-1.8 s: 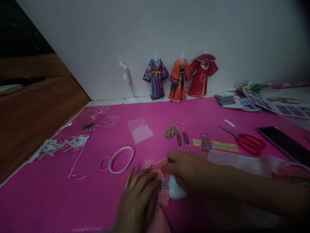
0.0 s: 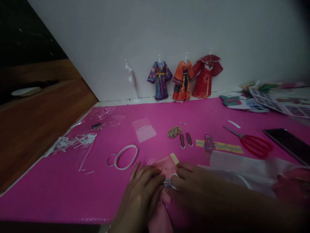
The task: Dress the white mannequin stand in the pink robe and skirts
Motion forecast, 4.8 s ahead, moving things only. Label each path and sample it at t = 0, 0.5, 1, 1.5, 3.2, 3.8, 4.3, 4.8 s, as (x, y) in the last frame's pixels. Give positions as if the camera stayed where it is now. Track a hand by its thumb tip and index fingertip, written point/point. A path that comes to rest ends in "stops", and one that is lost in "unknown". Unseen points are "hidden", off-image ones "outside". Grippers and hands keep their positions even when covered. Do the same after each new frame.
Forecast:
pink doll robe: (164, 184) (157, 188) (159, 188) (161, 188) (173, 179) stops
white mannequin stand: (174, 182) (176, 180) (176, 181) (176, 187) (184, 181) (184, 181) (215, 180) (212, 180)
sheer white and red skirt: (254, 175) (254, 175) (254, 175) (254, 175) (252, 185) (238, 179) (230, 178) (226, 179)
left hand: (160, 185)/(169, 179) (139, 181)/(146, 174) (157, 187)/(160, 173) (157, 187)/(160, 175) unknown
right hand: (177, 199)/(177, 197) (177, 198)/(179, 199) (179, 198)/(179, 198) (179, 190)/(172, 187) outside/(292, 196) (302, 204)/(288, 203) (269, 219)/outside (263, 219)/outside

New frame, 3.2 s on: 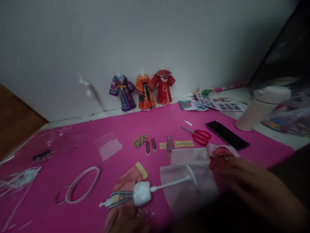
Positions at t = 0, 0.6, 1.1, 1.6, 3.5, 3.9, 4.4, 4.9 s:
white mannequin stand: (145, 192) (145, 192) (174, 179) (173, 180) (150, 192) (145, 193) hidden hidden
sheer white and red skirt: (196, 173) (193, 171) (190, 172) (189, 173) (224, 155) (203, 151) (196, 156) hidden
right hand: (227, 180)/(216, 173) (226, 176)/(221, 178) (214, 197)/(219, 211) (211, 198)/(217, 216) (239, 145)/(231, 154) (215, 152)/(219, 155) (161, 119)/(161, 116) (153, 116)/(154, 111)

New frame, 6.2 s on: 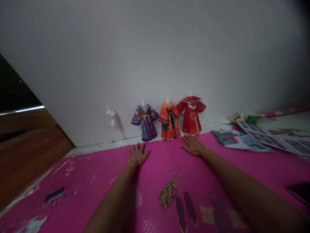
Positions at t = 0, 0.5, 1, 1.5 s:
left hand: (148, 152)/(144, 145) (147, 152)/(144, 145) (131, 150)/(126, 147) (126, 155)/(121, 152)

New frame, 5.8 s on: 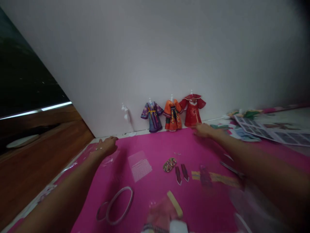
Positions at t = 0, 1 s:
sheer white and red skirt: (252, 210) (254, 201)
right hand: (191, 132)/(189, 129) outside

